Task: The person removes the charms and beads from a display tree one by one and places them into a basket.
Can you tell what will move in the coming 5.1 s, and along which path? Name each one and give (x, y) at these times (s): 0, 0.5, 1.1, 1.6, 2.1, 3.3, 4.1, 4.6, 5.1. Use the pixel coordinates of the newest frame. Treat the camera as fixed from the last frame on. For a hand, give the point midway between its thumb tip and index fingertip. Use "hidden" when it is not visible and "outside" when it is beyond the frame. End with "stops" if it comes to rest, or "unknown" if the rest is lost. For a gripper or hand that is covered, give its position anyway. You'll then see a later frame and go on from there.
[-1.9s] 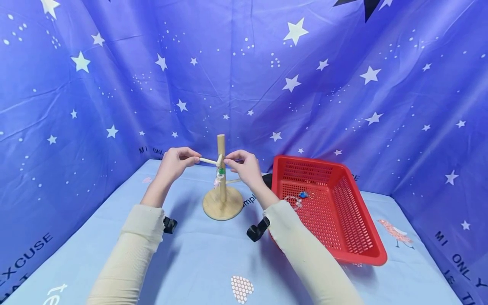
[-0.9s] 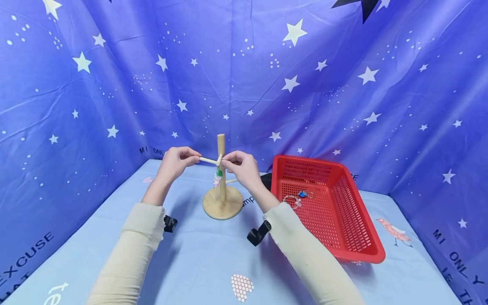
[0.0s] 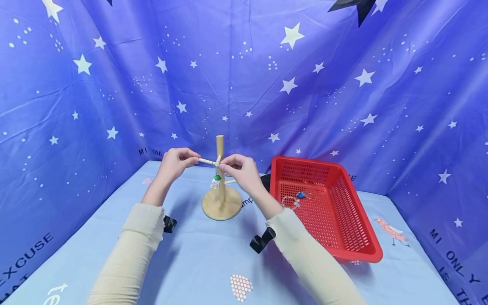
green and white charm keychain: (217, 180) (216, 181) (227, 181) (243, 179) (258, 179) (297, 187) (304, 213) stops
right hand: (223, 165) (223, 167) (233, 167) (249, 166) (266, 166) (307, 173) (314, 202) (315, 204) (318, 199)

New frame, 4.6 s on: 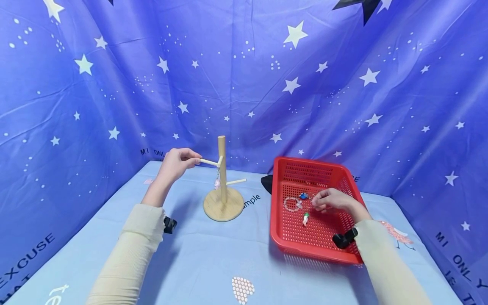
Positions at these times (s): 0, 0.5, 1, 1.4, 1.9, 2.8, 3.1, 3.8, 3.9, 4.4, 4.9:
pink and white charm keychain: (217, 184) (217, 184) (217, 184) (218, 185) (228, 195) (234, 205) stops
wooden display tree: (223, 188) (223, 188) (223, 188) (224, 190) (233, 194) (236, 204) stops
left hand: (203, 159) (203, 159) (204, 160) (205, 163) (219, 177) (236, 196) (230, 177) (219, 180) (218, 180) stops
right hand: (318, 206) (321, 200) (319, 189) (308, 185) (288, 185) (263, 189) (258, 188) (247, 187) (247, 187) (242, 187) (240, 188)

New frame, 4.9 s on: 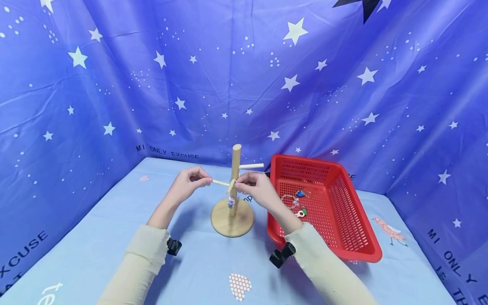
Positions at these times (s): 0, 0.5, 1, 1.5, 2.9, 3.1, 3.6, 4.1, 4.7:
pink and white charm keychain: (231, 202) (229, 206) (227, 209) (227, 213) (239, 216) (244, 215) (255, 211) (268, 205) (280, 198)
right hand: (238, 185) (238, 188) (236, 191) (235, 195) (250, 198) (254, 197) (266, 193) (279, 188) (300, 180)

